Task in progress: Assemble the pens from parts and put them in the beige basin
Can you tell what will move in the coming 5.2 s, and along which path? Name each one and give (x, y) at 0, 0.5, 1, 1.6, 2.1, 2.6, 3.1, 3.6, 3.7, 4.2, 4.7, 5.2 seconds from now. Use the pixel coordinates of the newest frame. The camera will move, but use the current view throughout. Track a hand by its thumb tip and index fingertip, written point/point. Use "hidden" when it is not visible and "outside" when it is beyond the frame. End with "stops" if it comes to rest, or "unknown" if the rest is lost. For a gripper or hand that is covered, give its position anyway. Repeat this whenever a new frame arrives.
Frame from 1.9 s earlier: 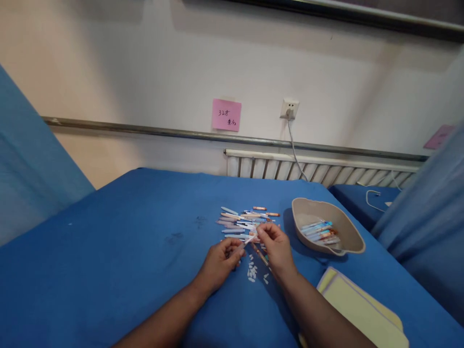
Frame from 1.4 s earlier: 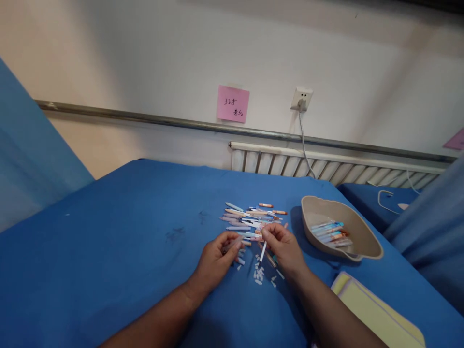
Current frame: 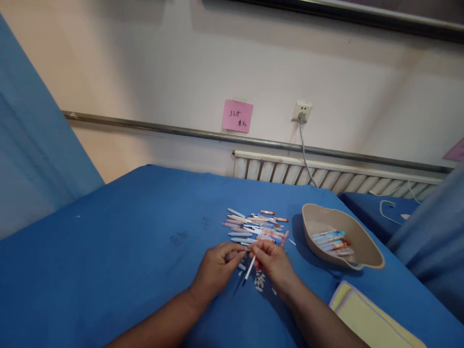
white pen refill: (250, 268) (262, 239) (261, 240) (247, 245) (251, 241) (255, 242) (256, 244) (251, 252) (253, 252) (256, 249) (249, 241) (248, 240)
left hand: (245, 254)/(249, 251) (244, 245)/(244, 247) (244, 246)/(244, 248) (241, 246)/(240, 244) (232, 244)/(236, 245) (234, 247)/(237, 248) (234, 251)/(241, 246) (249, 260)/(257, 252) (251, 262)/(257, 255) (255, 261)/(257, 266) (247, 252)/(253, 251) (247, 249)/(249, 249)
right hand: (252, 245)/(250, 251) (273, 231)/(275, 227) (272, 232)/(273, 229) (256, 244)/(255, 253) (262, 239)/(261, 247) (261, 238)/(262, 245) (259, 240)/(261, 246) (247, 258)/(245, 237) (245, 259)/(244, 235) (256, 248)/(258, 222) (270, 233)/(259, 228) (282, 244)/(283, 250)

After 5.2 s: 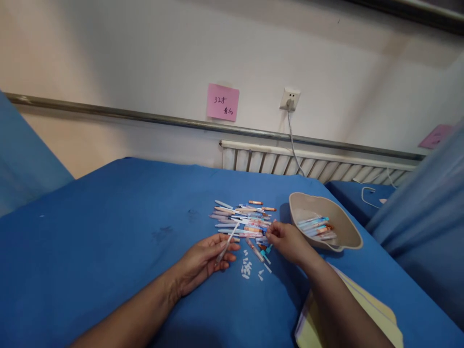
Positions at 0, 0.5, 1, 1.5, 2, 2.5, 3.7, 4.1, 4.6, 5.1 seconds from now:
pink patterned pen top: (256, 251) (256, 251) (260, 239) (264, 227) (260, 230) (247, 240) (248, 247) (245, 243) (245, 247) (244, 247)
right hand: (268, 235)/(268, 240) (267, 239)/(267, 243) (254, 238)/(255, 242) (261, 223)/(261, 229) (260, 227)/(260, 233) (252, 235)/(253, 241) (245, 247)/(247, 250) (242, 250)/(242, 243) (243, 250)/(243, 248) (243, 250)/(244, 251)

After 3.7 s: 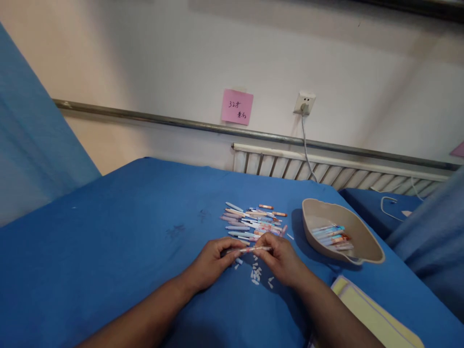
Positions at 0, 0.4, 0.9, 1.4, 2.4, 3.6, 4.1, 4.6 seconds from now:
translucent pinkish pen barrel: (236, 251) (237, 249) (239, 251) (239, 251) (240, 245) (238, 234) (240, 242) (239, 239)
pink patterned pen top: (259, 249) (257, 245) (257, 249) (255, 249) (259, 246) (256, 238) (259, 243) (253, 242)
left hand: (242, 253)/(249, 250) (241, 251)/(247, 249) (241, 252)/(247, 251) (241, 252)/(247, 251) (237, 241)/(233, 254) (232, 233)/(234, 237) (237, 244)/(235, 244) (239, 239)/(235, 238)
right hand: (256, 249)/(258, 253) (254, 252)/(253, 245) (254, 252)/(254, 250) (254, 252)/(255, 253) (255, 246)/(259, 253) (257, 240)/(258, 247) (253, 241)/(256, 248) (248, 247)/(247, 245)

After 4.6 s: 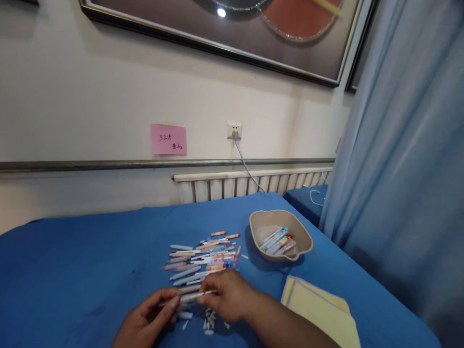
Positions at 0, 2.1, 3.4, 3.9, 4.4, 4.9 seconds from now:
white pen refill: hidden hidden hidden hidden (207, 285) (211, 294)
left hand: (185, 300)/(184, 299) (242, 253)/(239, 259) (176, 327)/(186, 315) (185, 324)/(186, 319) (184, 332)/(190, 326) (185, 333)/(188, 329)

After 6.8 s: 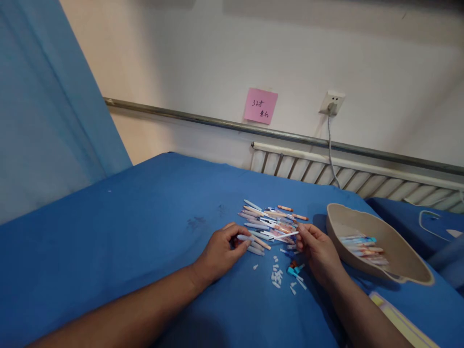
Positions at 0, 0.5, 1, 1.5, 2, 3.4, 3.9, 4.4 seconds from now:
white pen refill: (286, 236) (288, 229) (284, 233) (273, 253) hidden (286, 230) (278, 235) (278, 234)
pale blue pen barrel: (245, 238) (248, 234) (251, 239) (253, 253) (268, 276) (242, 239) (244, 244) (238, 231)
left hand: (250, 242)/(252, 238) (253, 237)/(250, 234) (255, 242)/(253, 239) (258, 258)/(260, 255) (268, 286)/(270, 284) (247, 244)/(243, 249) (247, 256)/(241, 253) (254, 238)/(245, 243)
right hand: (300, 226)/(299, 236) (305, 223)/(303, 231) (299, 227)/(297, 233) (274, 248)/(279, 265) (273, 260)/(286, 288) (302, 223)/(301, 233) (294, 228)/(295, 236) (295, 228)/(294, 235)

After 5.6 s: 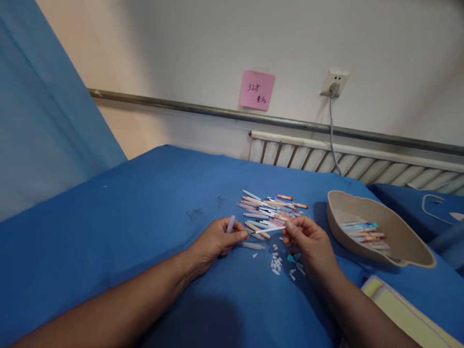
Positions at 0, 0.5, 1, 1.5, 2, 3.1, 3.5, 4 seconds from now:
white pen refill: (270, 230) (260, 234) (270, 223) (270, 224) (266, 232) (264, 239) (259, 223) (252, 221)
pale blue pen barrel: (231, 225) (230, 227) (234, 219) (237, 222) (244, 233) (253, 250) (251, 232) (237, 241)
left hand: (250, 232)/(244, 236) (248, 233)/(244, 232) (243, 225)/(246, 223) (243, 226)/(248, 228) (248, 238)/(257, 236) (264, 255)/(265, 261) (255, 232)/(261, 238) (250, 228)/(257, 235)
right hand: (286, 223)/(288, 231) (271, 235)/(273, 242) (283, 226)/(283, 232) (281, 227)/(282, 234) (281, 228)/(283, 239) (296, 214)/(290, 233) (292, 250)/(296, 251) (294, 256)/(292, 253)

